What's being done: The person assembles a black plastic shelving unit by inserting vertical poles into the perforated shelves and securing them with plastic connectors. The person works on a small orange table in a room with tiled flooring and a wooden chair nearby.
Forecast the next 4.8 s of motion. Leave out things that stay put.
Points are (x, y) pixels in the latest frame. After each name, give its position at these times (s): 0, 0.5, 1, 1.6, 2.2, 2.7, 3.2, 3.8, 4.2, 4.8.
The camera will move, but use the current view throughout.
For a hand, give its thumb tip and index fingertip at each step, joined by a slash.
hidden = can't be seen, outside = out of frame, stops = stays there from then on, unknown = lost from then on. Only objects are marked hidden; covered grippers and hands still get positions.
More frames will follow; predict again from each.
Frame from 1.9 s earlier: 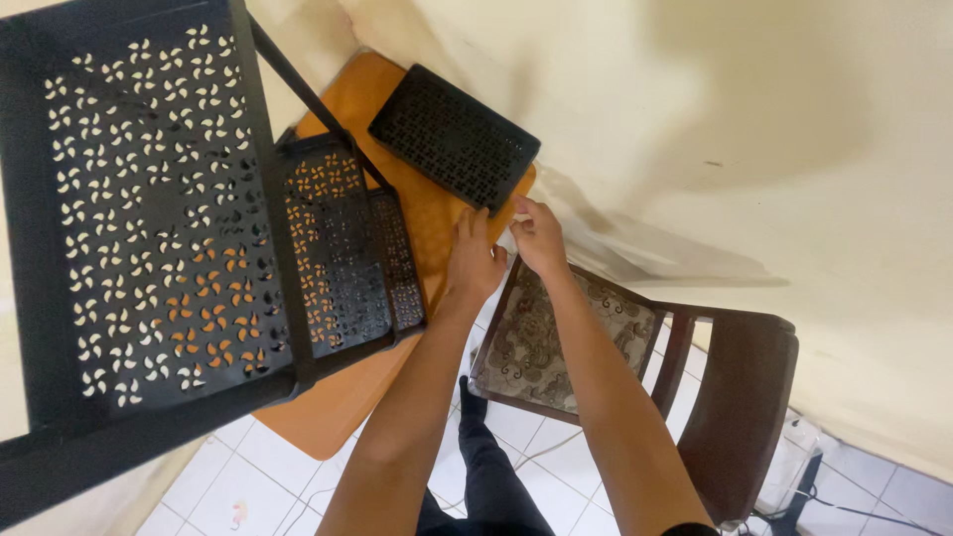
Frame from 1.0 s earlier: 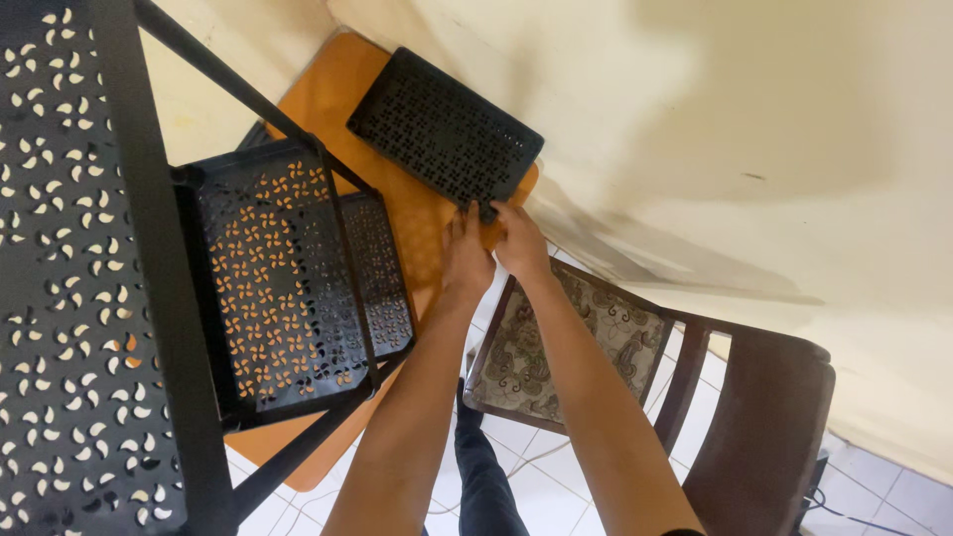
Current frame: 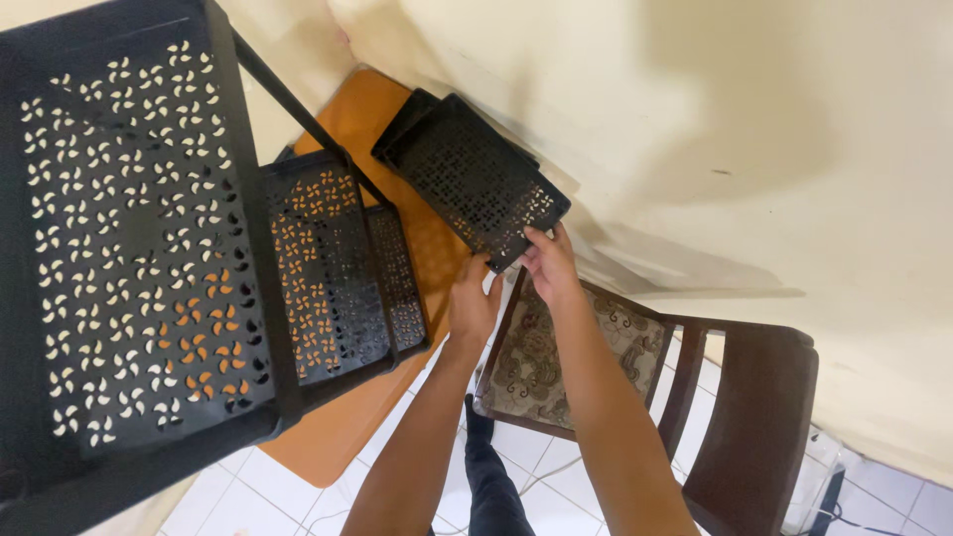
black perforated plastic shelf tray: (478, 182) (515, 203) (563, 224) (648, 233) (704, 262) (594, 190) hidden hidden hidden hidden
left hand: (499, 275)/(486, 251) (482, 256)/(489, 241) (519, 272)/(522, 242) (549, 271)/(576, 236) (540, 352)/(571, 249) (354, 400)/(393, 240) unknown
right hand: (528, 228)/(538, 210) (562, 280)/(576, 249) (617, 317)/(625, 287) (678, 369)/(689, 330) (738, 491)/(738, 407) outside/(711, 442) outside/(498, 393) unknown

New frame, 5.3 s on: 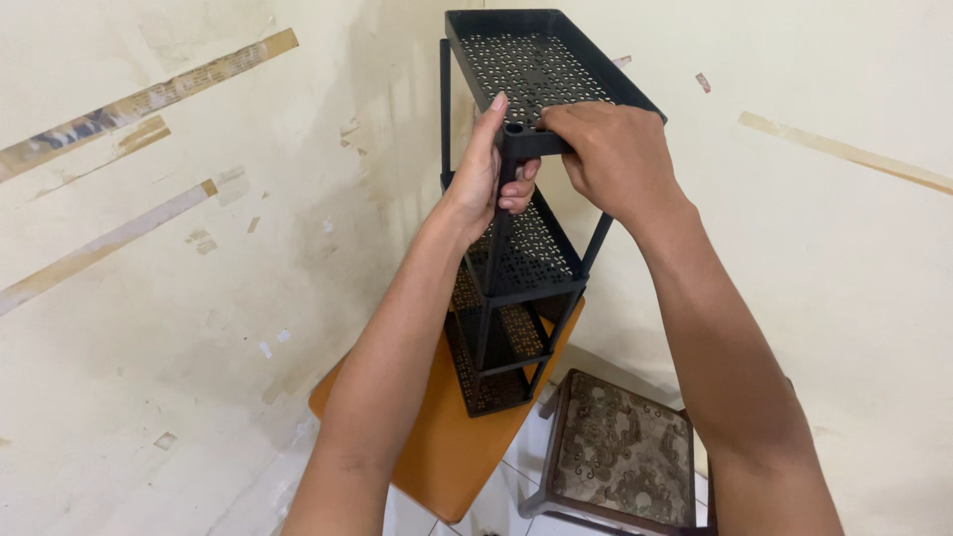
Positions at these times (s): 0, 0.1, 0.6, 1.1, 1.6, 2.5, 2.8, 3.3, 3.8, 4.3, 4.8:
black perforated plastic shelf tray: (539, 77) (534, 78) (526, 78) (539, 79) (541, 76) (543, 85) (544, 95) stops
left hand: (495, 93)/(519, 170) (496, 92)/(513, 172) (497, 97)/(510, 179) (502, 102)/(515, 176) (506, 101)/(515, 172) (502, 109)/(525, 147) (507, 121)/(525, 142) (517, 122)/(514, 166) (512, 124)/(507, 170) (512, 122)/(498, 170) (511, 123)/(505, 161)
right hand: (564, 137)/(547, 122) (562, 138)/(547, 124) (561, 142)/(542, 124) (567, 140)/(549, 130) (567, 142)/(550, 127) (580, 183)/(573, 196) (571, 163)/(522, 185) (540, 137)/(517, 183) (541, 140)/(514, 195) (534, 142)/(516, 197) (534, 143)/(512, 196)

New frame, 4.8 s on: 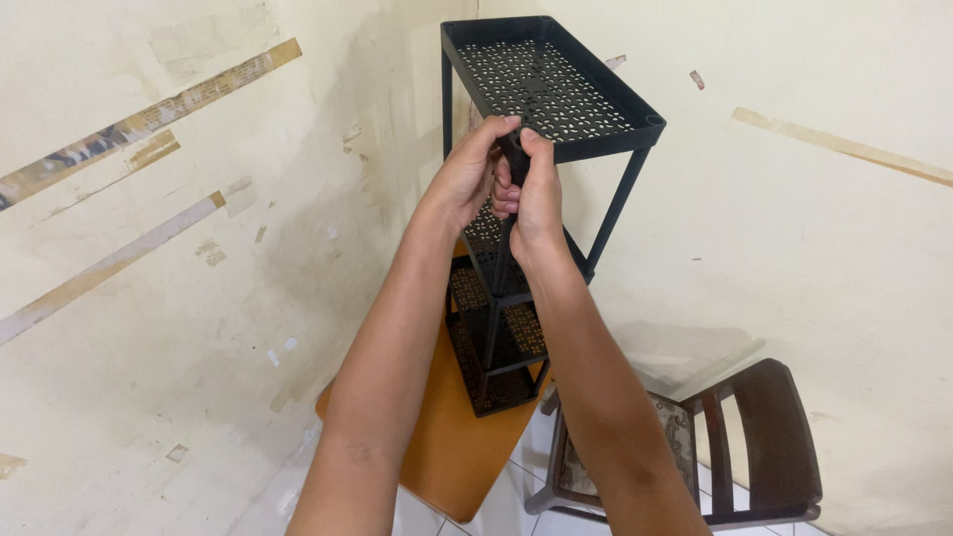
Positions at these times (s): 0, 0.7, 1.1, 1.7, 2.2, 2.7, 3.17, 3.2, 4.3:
left hand: (511, 111)/(506, 148) (508, 110)/(503, 144) (510, 111)/(495, 151) (502, 115)/(529, 139) (496, 121)/(505, 166) (491, 117)/(500, 169) (492, 120)/(509, 156) (492, 119)/(510, 154) (514, 281)/(510, 280)
right hand: (533, 129)/(514, 180) (533, 126)/(510, 176) (533, 129)/(507, 170) (559, 119)/(533, 130) (526, 123)/(515, 150) (524, 123)/(514, 146) (523, 121)/(503, 144) (523, 120)/(502, 144) (523, 129)/(501, 172)

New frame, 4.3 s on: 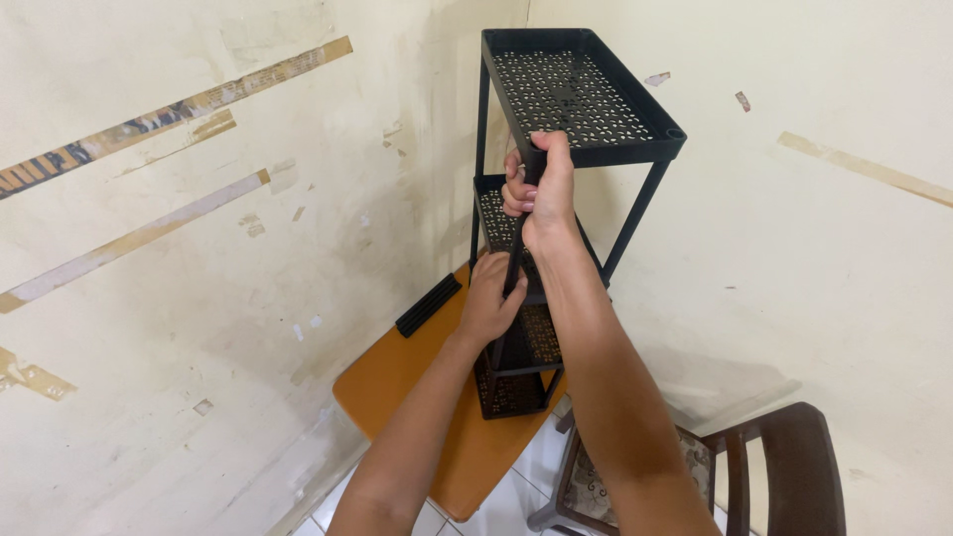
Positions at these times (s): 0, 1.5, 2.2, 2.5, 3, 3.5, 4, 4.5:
black perforated plastic shelf tray: (570, 92) (579, 81) (584, 73) (586, 79) (586, 87) (583, 82) (584, 80) (593, 78)
left hand: (524, 282)/(520, 280) (559, 155)/(547, 130) (578, 157)/(572, 128) (566, 164)/(575, 128) (544, 171)/(578, 128) (529, 146)/(558, 127) (529, 145)/(556, 121) (537, 179)/(559, 110)
right hand: (541, 132)/(516, 172) (542, 162)/(519, 181) (525, 161)/(513, 162) (529, 163)/(518, 171) (531, 170)/(521, 187) (525, 173)/(524, 204) (522, 180)/(524, 194) (595, 119)/(548, 170)

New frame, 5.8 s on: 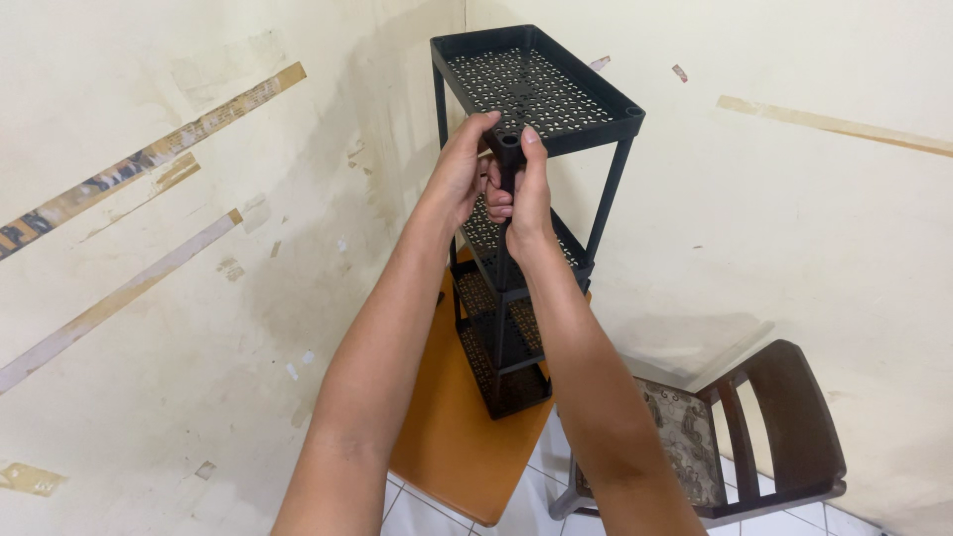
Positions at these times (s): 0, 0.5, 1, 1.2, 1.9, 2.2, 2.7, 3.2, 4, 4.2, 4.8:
left hand: (490, 110)/(499, 133) (487, 110)/(493, 130) (481, 109)/(511, 139) (480, 104)/(512, 166) (488, 117)/(508, 176) (490, 115)/(504, 177) (476, 109)/(499, 173) (482, 109)/(502, 172) (482, 108)/(502, 172) (474, 105)/(499, 172) (486, 119)/(501, 181)
right hand: (536, 127)/(502, 182) (538, 130)/(504, 183) (536, 123)/(514, 139) (545, 121)/(519, 155) (541, 119)/(524, 151) (542, 121)/(525, 153) (538, 111)/(521, 157) (524, 118)/(526, 164) (549, 115)/(530, 133) (584, 113)/(546, 119) (601, 113)/(547, 130)

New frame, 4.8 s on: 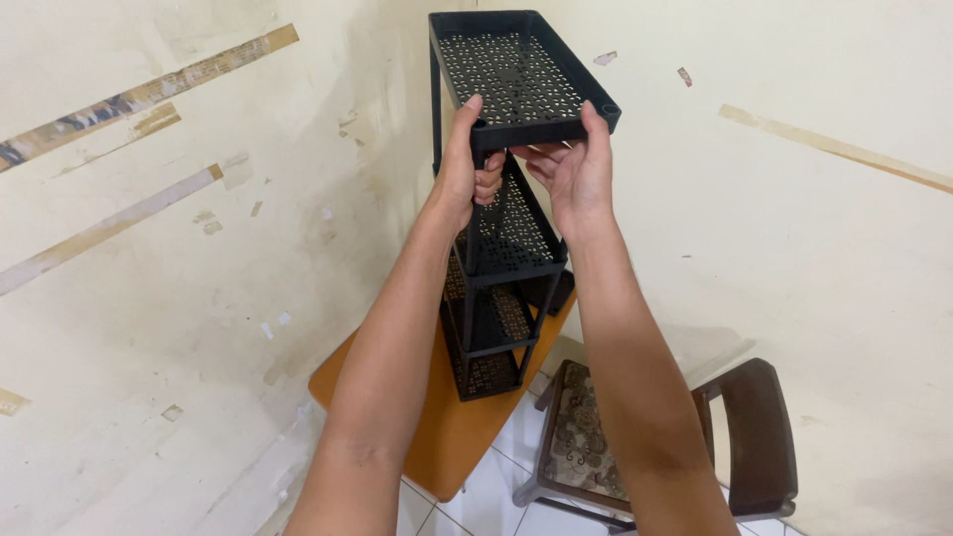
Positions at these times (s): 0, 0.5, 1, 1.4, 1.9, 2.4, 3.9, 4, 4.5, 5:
left hand: (470, 99)/(480, 166) (458, 96)/(474, 159) (466, 102)/(478, 159) (465, 92)/(479, 159) (462, 94)/(484, 164) (467, 97)/(484, 166) (503, 196)/(492, 104) (503, 200)/(491, 100) (499, 194)/(488, 113) (502, 181)/(486, 108)
right hand: (591, 108)/(536, 119) (576, 101)/(532, 118) (521, 107)/(501, 127) (526, 108)/(511, 134) (519, 113)/(507, 132) (518, 113)/(503, 136) (537, 110)/(484, 150) (533, 104)/(478, 144) (508, 121)/(482, 154) (514, 109)/(480, 142)

